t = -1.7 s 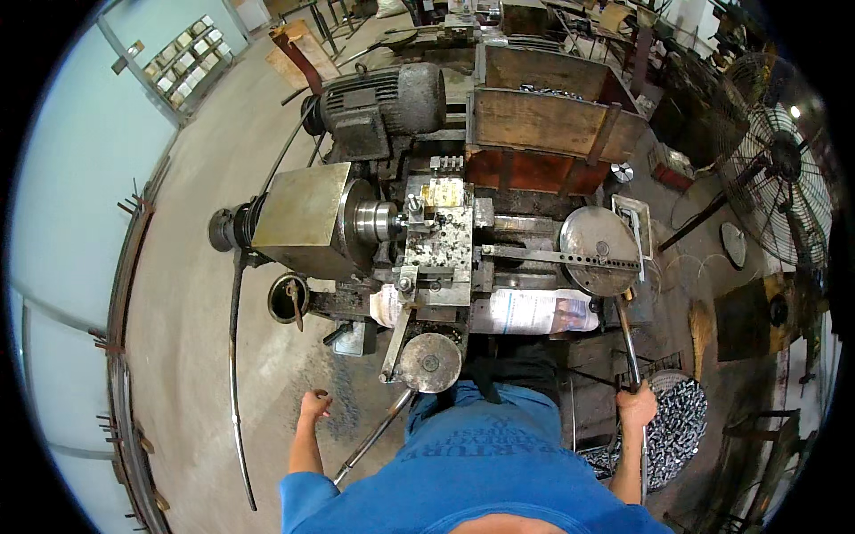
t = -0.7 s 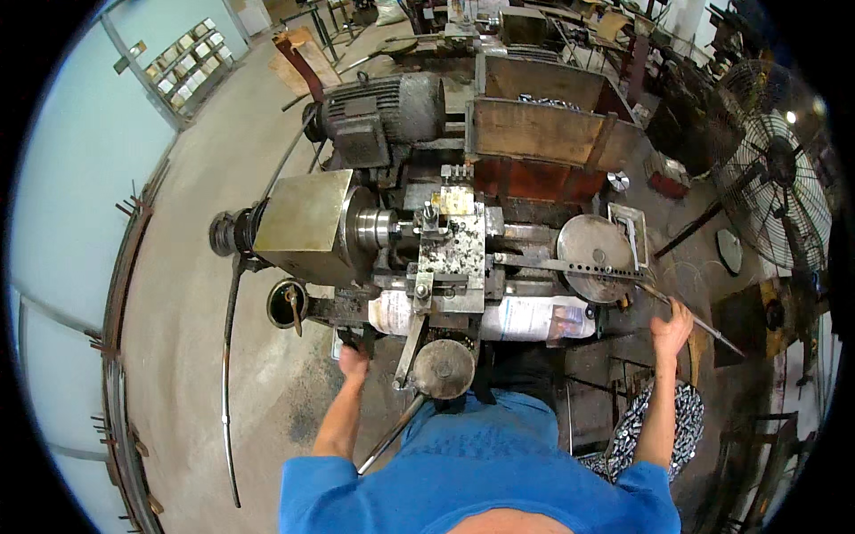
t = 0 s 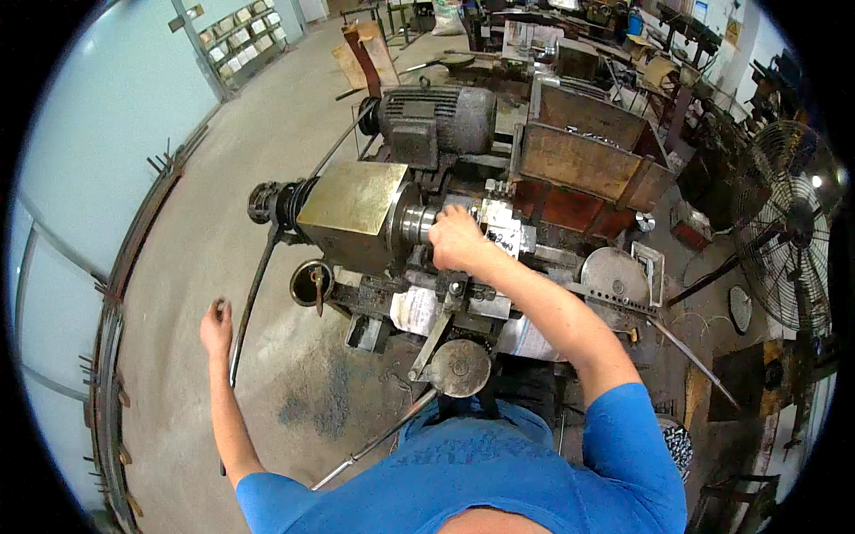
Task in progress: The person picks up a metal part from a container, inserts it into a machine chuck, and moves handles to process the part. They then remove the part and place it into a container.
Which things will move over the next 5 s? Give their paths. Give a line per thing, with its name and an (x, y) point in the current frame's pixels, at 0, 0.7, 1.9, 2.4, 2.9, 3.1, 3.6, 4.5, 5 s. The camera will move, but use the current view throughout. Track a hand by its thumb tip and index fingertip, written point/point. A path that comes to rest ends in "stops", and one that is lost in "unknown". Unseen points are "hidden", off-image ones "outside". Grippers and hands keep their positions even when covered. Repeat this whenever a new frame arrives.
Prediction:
long bent chuck lever: (238, 347) (275, 316) (256, 293) (269, 373) (269, 373) (269, 373) (271, 358) (237, 347) (237, 347)
small cylindrical metal part: (438, 227) (538, 151) hidden hidden hidden hidden hidden hidden hidden
small cylindrical metal part: hidden hidden (657, 419) (505, 322) (455, 297) (437, 255) (448, 224) (443, 232) (443, 232)
left hand: (227, 304)/(221, 301) (289, 332)/(290, 328) (263, 325)/(259, 328) (488, 305)/(501, 318) (457, 307)/(446, 307) (384, 299)/(380, 282) (285, 366)/(275, 372) (363, 347)/(355, 337) (331, 354)/(322, 340)
right hand: (448, 255)/(447, 242) (547, 167)/(554, 162) (654, 423)/(659, 425) (524, 359)/(514, 333) (476, 341)/(466, 320) (453, 283)/(451, 269) (439, 247)/(449, 239) (562, 283)/(561, 267) (691, 379)/(701, 366)

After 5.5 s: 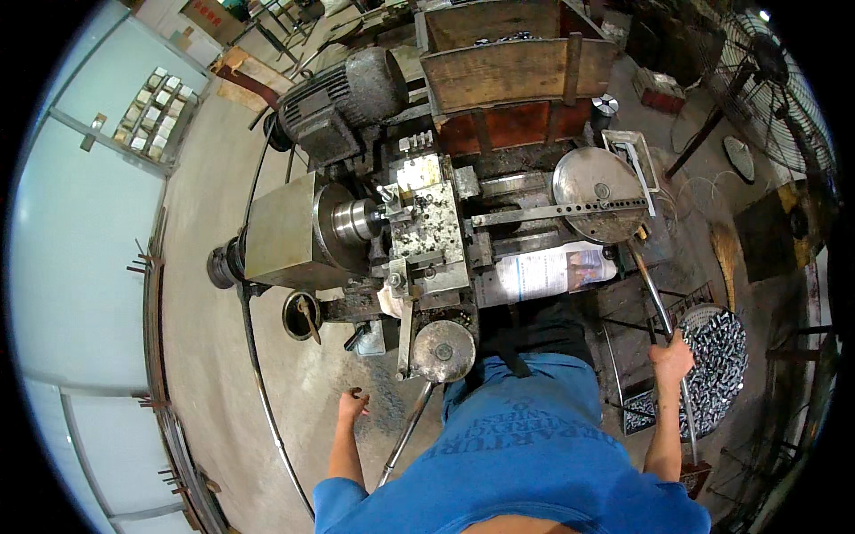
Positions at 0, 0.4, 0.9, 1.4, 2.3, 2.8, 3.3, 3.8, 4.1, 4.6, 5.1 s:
straight steel feed lever: (672, 344) (672, 332) (713, 240) stops
long bent chuck lever: (265, 407) (265, 407) (265, 407) (265, 407) (282, 388) (261, 347) (255, 338) (259, 323) (277, 430) stops
small cylindrical metal part: hidden hidden hidden hidden hidden hidden (668, 328) (599, 267) (428, 284) (417, 271) (387, 193)
left hand: (367, 396)/(360, 389) (358, 385)/(352, 378) (362, 337)/(350, 338) (365, 344)/(356, 344) (295, 390)/(290, 398) (275, 368)/(285, 378) (283, 359)/(291, 367) (293, 322)/(283, 308) (426, 289)/(432, 279) (402, 291)/(401, 298) (261, 389)/(252, 377)
right hand: (661, 347)/(673, 340) (664, 335)/(678, 327) (670, 248)/(684, 219) (560, 229)/(557, 192) (383, 228)/(390, 218) (513, 167)/(514, 123) (668, 330)/(676, 329) (606, 298)/(603, 278) (460, 343)/(450, 324) (437, 332)/(410, 304) (394, 234)/(392, 220)

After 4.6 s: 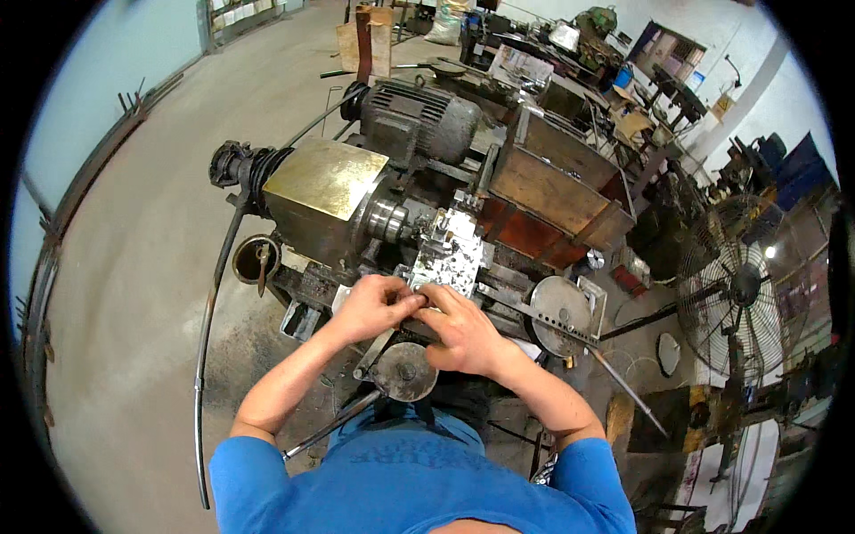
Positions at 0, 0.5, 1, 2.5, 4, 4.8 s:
straight steel feed lever: (629, 391) (629, 391) (629, 391) (568, 442) (630, 390) (630, 390)
long bent chuck lever: (200, 358) (200, 358) (194, 309) (177, 312) (177, 312) (211, 293)
small cylindrical metal part: (414, 294) (413, 219) (421, 223) (405, 230) (405, 230) (496, 210)
left hand: (418, 301)/(407, 306) (190, 302)/(188, 284) (190, 336)/(187, 333) (257, 385)/(253, 378) (258, 292)/(257, 283) (222, 309)/(218, 310)
right hand: (433, 348)/(423, 315) (414, 254)/(416, 243) (408, 241)/(413, 234) (559, 441)/(569, 440) (430, 264)/(429, 244) (508, 226)/(510, 215)

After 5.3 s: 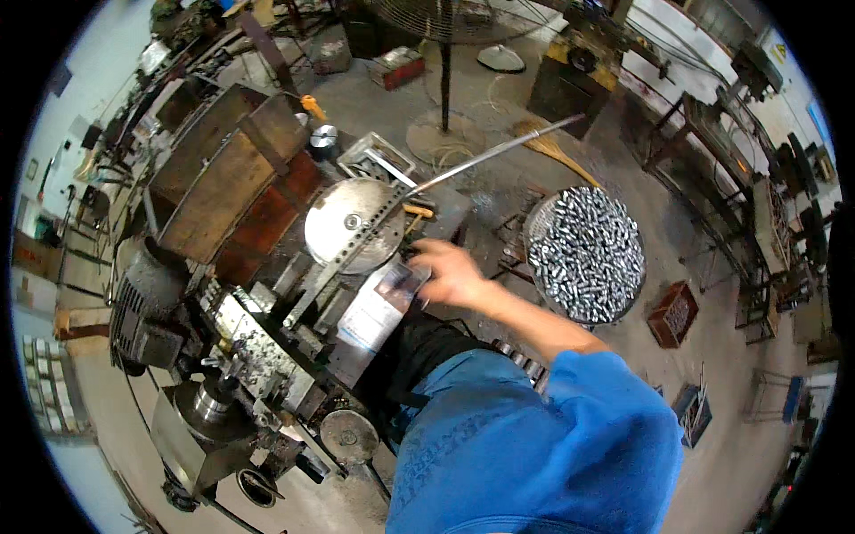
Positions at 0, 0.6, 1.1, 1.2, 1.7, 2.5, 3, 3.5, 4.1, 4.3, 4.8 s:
straight steel feed lever: (494, 151) (494, 151) (494, 151) (494, 151) (494, 151) (494, 151) (494, 151) (500, 151) (518, 255) (518, 257) (504, 150)
long bent chuck lever: (232, 518) outside outside outside outside outside outside stops
small cylindrical metal part: hidden (529, 230) (551, 209) (538, 199) (225, 376) (218, 372) (226, 370) stops
left hand: (285, 522)/(285, 523) (282, 533)/outside (282, 524)/(286, 525) (287, 529)/(292, 530) (292, 526)/(291, 529) outside (307, 489)/(297, 494) (318, 474)/(311, 474) (366, 497)/(361, 495) (348, 487)/(342, 485) (315, 465)/(301, 464)
right hand: (428, 288)/(414, 262) (528, 233)/(535, 228) (546, 214)/(548, 218) (533, 198)/(532, 202) (254, 384)/(235, 382) (231, 389)/(226, 379) (248, 363)/(233, 355) (492, 160)/(486, 144) (519, 263)/(525, 252) (519, 269)/(525, 255) (493, 159)/(493, 137)

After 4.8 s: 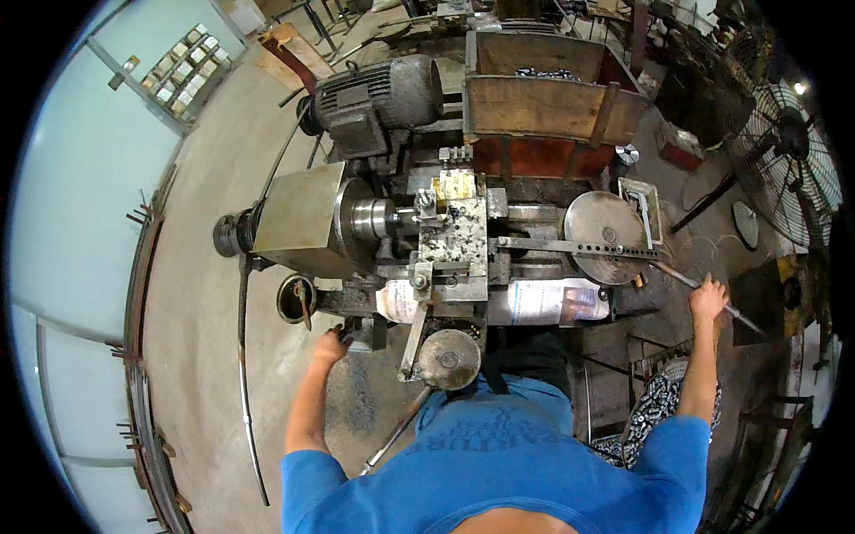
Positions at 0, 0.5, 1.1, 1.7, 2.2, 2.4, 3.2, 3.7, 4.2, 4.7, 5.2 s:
long bent chuck lever: (243, 380) (243, 380) (252, 377) (266, 348) (253, 309) (257, 305) (260, 406) (260, 406) (260, 406) (257, 380) (245, 385)
small cylindrical metal part: (405, 216) (405, 216) (389, 219) (529, 65) hidden hidden hidden hidden hidden hidden hidden
small cylindrical metal part: hidden hidden hidden hidden hidden (663, 383) (500, 294) (438, 290) (401, 213) (395, 209) (401, 219)
left hand: (350, 339)/(339, 327) (359, 346)/(347, 343) (261, 377)/(255, 390) (284, 357)/(284, 356) (283, 353)/(283, 352) (292, 346)/(290, 345) (455, 283)/(474, 285) (437, 294)/(435, 308) (270, 392)/(262, 390) (269, 399)/(263, 399) (277, 359)/(268, 353)
right hand: (698, 293)/(711, 279) (636, 264)/(645, 236) (400, 246)/(401, 237) (529, 103)/(534, 78) (645, 347)/(659, 335) (657, 389)/(663, 388) (530, 344)/(507, 310) (461, 337)/(437, 309) (416, 238)/(417, 226) (397, 226)/(408, 215) (440, 231)/(436, 217)

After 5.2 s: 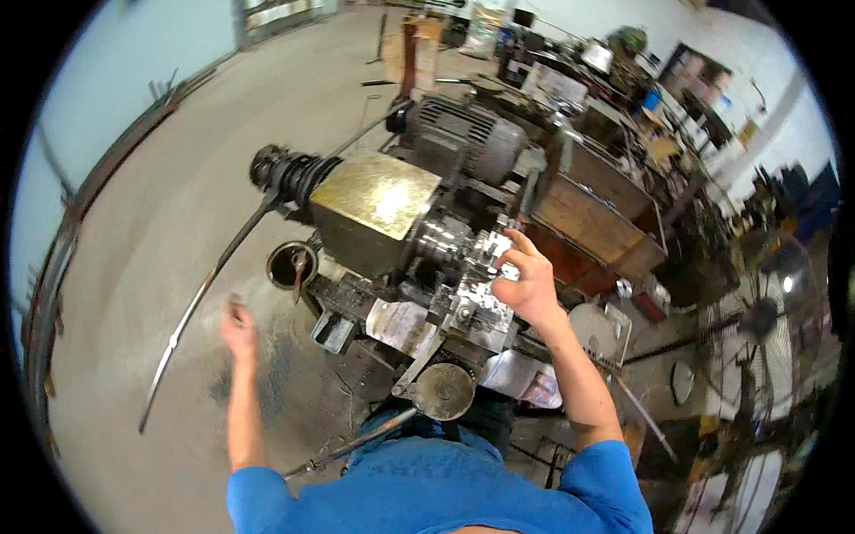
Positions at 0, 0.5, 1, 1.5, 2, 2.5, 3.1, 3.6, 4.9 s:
straight steel feed lever: (645, 417) (649, 417) (586, 469) (581, 466) (652, 414) stops
long bent chuck lever: (190, 312) (190, 312) (190, 312) (190, 312) (190, 312) (190, 312) (230, 310) (233, 282) (234, 297)
short black switch handle: (330, 331) (313, 322) (316, 324) (316, 324) (325, 324) stops
small cylindrical metal part: (470, 248) (470, 248) (470, 248) (470, 248) (470, 248) (470, 248) (452, 246) hidden hidden
left hand: (246, 309)/(238, 299) (303, 328)/(304, 319) (285, 389)/(282, 382) (298, 364)/(294, 357) (331, 332)/(317, 331) (308, 329)/(301, 319) (245, 334)/(232, 340) (248, 307)/(242, 310) (254, 313)/(248, 313)
right hand: (501, 281)/(504, 269) (625, 394)/(636, 377) (578, 464)/(590, 461) (573, 458)/(587, 455) (625, 400)/(645, 385) (517, 310)/(521, 284) (446, 276)/(449, 269) (587, 239)/(610, 209) (554, 378)/(552, 355)

